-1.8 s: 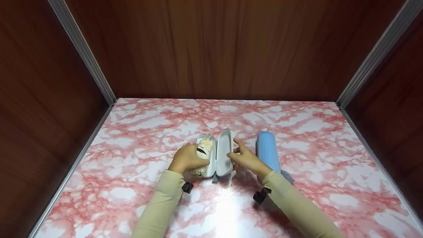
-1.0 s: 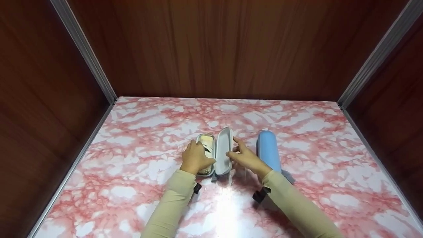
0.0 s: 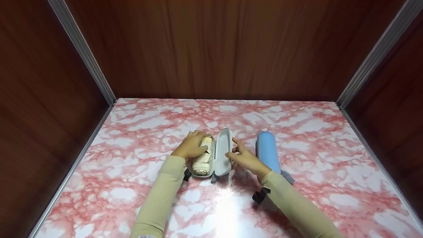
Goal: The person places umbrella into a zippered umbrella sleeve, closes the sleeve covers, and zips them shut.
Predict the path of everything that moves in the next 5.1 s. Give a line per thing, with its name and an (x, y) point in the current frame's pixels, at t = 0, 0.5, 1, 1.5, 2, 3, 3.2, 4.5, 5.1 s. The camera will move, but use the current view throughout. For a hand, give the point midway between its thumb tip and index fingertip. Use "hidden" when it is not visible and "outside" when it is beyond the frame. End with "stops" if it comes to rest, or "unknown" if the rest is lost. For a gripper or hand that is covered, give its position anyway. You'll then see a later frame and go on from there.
pale yellow zippered umbrella case: (213, 155) (213, 156) (212, 155) (211, 155) (209, 155) (204, 154) (203, 154) (205, 155) (207, 152)
left hand: (211, 137) (215, 138) (215, 137) (215, 139) (207, 138) (200, 144) (199, 143) (206, 150) (206, 146)
right hand: (232, 144) (232, 143) (231, 143) (230, 143) (225, 140) (211, 149) (208, 152) (212, 155) (217, 148)

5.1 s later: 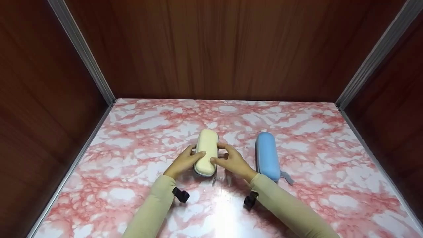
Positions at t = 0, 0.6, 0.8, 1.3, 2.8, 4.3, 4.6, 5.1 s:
pale yellow zippered umbrella case: (207, 153) (210, 152) (213, 155) (217, 150) (224, 136) (228, 128) stops
left hand: (206, 146) (209, 145) (211, 146) (210, 141) (217, 136) (220, 128) stops
right hand: (217, 149) (231, 134) (230, 136) (234, 137) (241, 126) (225, 142) (228, 141) (232, 143)

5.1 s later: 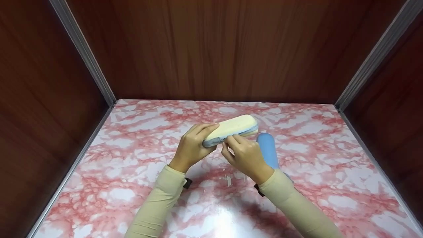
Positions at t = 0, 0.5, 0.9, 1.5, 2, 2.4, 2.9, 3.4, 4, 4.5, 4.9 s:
pale yellow zippered umbrella case: (229, 131) (229, 133) (226, 134) (224, 134) (224, 136) stops
left hand: (220, 131) (219, 134) (217, 135) (215, 136) stops
right hand: (231, 144) (232, 144) (240, 141) (245, 139) (249, 140) (253, 139) (254, 138) (254, 139) (257, 140) (260, 138) (260, 139)

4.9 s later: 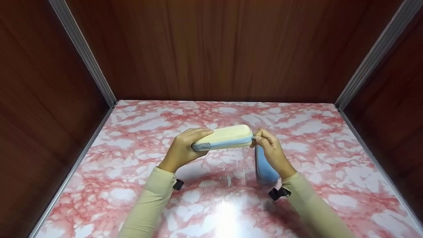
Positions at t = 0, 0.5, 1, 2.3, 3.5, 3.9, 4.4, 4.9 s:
left hand: (214, 138) (216, 142) (218, 142) (233, 138) (229, 132) stops
right hand: (259, 138) (248, 137) (245, 142) (238, 141) (236, 142) (237, 140) (239, 139) (243, 139)

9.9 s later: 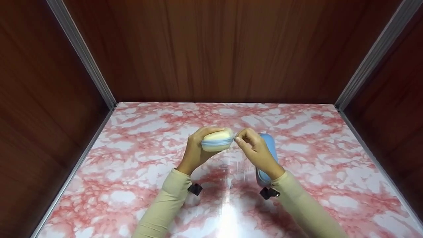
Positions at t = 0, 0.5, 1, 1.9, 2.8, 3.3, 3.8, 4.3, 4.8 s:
left hand: (227, 136) (226, 137) (227, 138) (219, 139) (219, 139) (222, 140) stops
right hand: (240, 138) (240, 138) (233, 140) (235, 138) (235, 139) (227, 146) (228, 145) (229, 145) (231, 146)

